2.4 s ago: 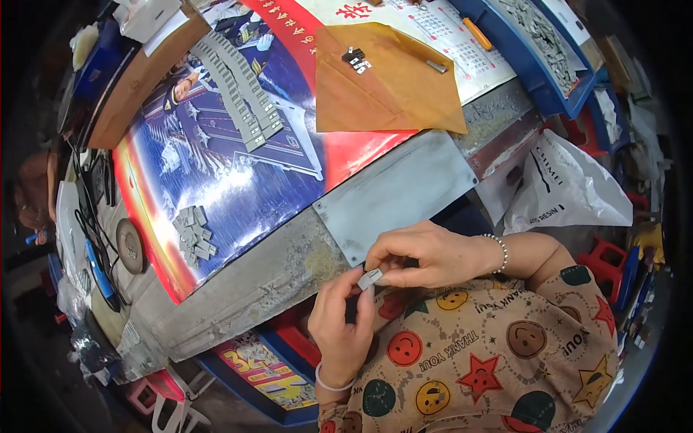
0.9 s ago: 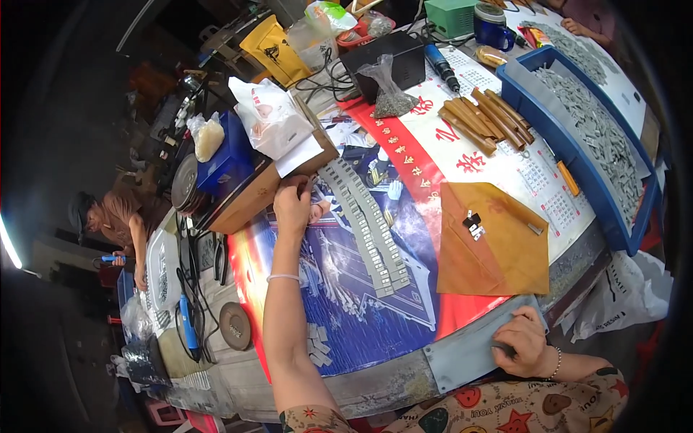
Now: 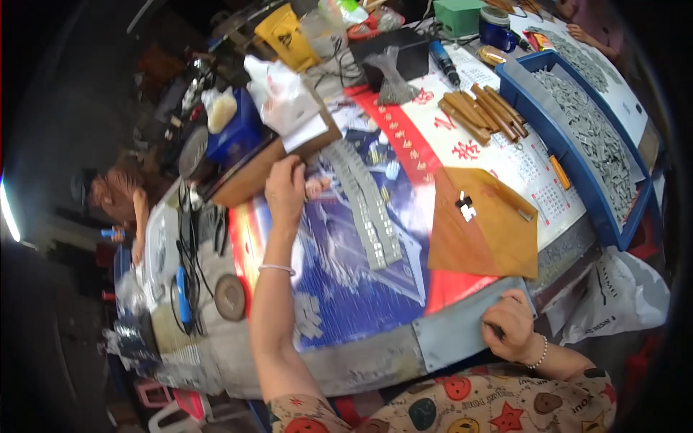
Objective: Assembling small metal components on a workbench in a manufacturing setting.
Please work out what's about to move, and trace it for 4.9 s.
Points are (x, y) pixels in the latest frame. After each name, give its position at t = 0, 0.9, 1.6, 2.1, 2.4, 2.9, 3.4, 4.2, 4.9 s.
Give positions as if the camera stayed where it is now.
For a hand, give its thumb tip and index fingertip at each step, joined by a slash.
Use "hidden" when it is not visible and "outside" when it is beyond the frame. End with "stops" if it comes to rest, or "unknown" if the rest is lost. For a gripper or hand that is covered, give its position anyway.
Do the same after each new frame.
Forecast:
grey rectangular metal housing: hidden (295, 319) (345, 343) (394, 363) (429, 374) (443, 370) (450, 381) (445, 376) (449, 372)
left hand: (300, 167)/(297, 160) (305, 326)/(289, 317) (303, 304)/(292, 302) (405, 378)/(402, 369) (423, 373)/(422, 362) (434, 372)/(435, 361) (447, 380)/(447, 373) (441, 377)/(445, 366) (445, 373)/(449, 362)

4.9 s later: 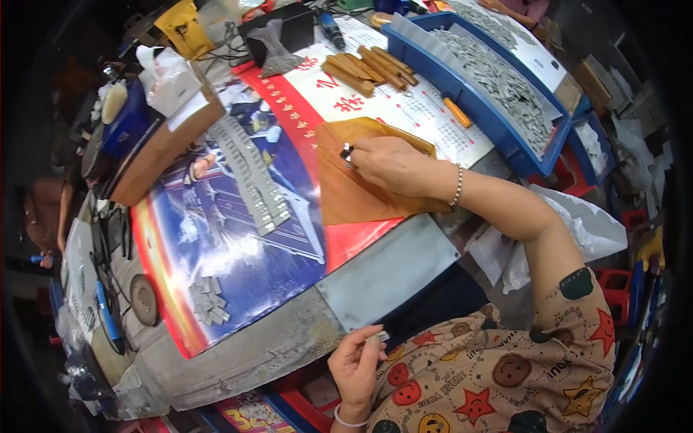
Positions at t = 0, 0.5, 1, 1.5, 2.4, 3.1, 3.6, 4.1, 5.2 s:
grey rectangular metal housing: (380, 337) (389, 338) (390, 335) (385, 310) (387, 318) (385, 324) (390, 331) (380, 330) hidden
small shiny metal clip: hidden hidden (376, 161) (389, 286) (389, 308) (382, 314) (387, 320) (378, 322) (371, 326)
left hand: (376, 339)/(377, 326) (385, 339)/(386, 327) (385, 336)/(387, 324) (379, 313)/(377, 302) (380, 319)/(379, 312) (379, 320)/(380, 316) (384, 327)/(384, 321) (376, 332)/(354, 314) (372, 343)/(349, 338)
right hand: (366, 172)/(366, 166) (368, 168)/(366, 162) (381, 163)/(384, 164) (397, 286)/(393, 285) (394, 306)/(394, 301) (390, 312)/(389, 310) (391, 316)/(393, 315) (390, 319)/(394, 315) (374, 328)/(370, 318)

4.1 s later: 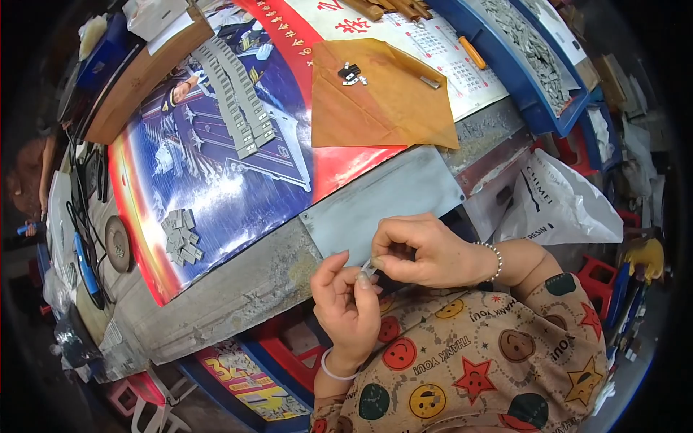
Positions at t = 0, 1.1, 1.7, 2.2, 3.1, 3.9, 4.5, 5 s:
grey rectangular metal housing: (368, 275) hidden (354, 282) (354, 281) (355, 279) (364, 281) stops
small shiny metal clip: (367, 265) (359, 269) (354, 272) (350, 271) (354, 275) (364, 278) stops
left hand: (363, 277)/(338, 254) (358, 289)/(332, 281) (352, 286)/(325, 270) (352, 286)/(324, 280) (348, 287)/(324, 269) (357, 289)/(335, 268) (363, 290)/(339, 271) (364, 291)/(340, 271)
right hand: (381, 263)/(386, 257) (362, 272)/(358, 259) (366, 273)/(364, 262) (356, 273)/(360, 262) (361, 265)/(356, 266) (376, 276)/(362, 269) stops

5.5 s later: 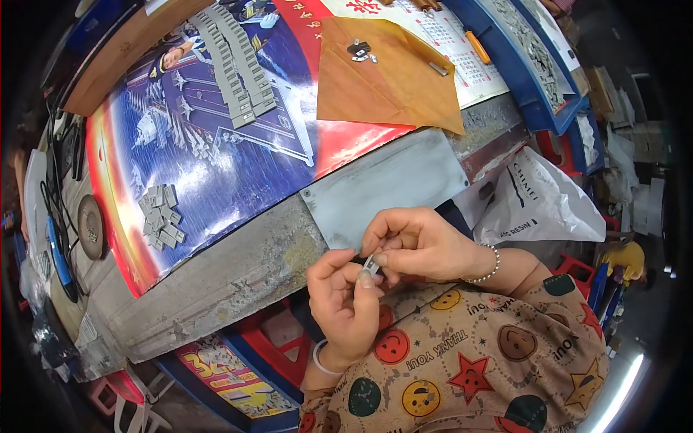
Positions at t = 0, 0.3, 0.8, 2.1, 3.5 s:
grey rectangular metal housing: (371, 266) (372, 271) (378, 275) (359, 240) (180, 40)
left hand: (364, 276)/(342, 252) (362, 276)/(341, 251) (369, 282)/(349, 255) (341, 253)/(341, 228) (175, 48)/(172, 46)
right hand: (378, 260)/(366, 254) (379, 263)/(368, 256) (388, 271)/(376, 262) (387, 251)/(374, 224) (405, 206)/(410, 194)

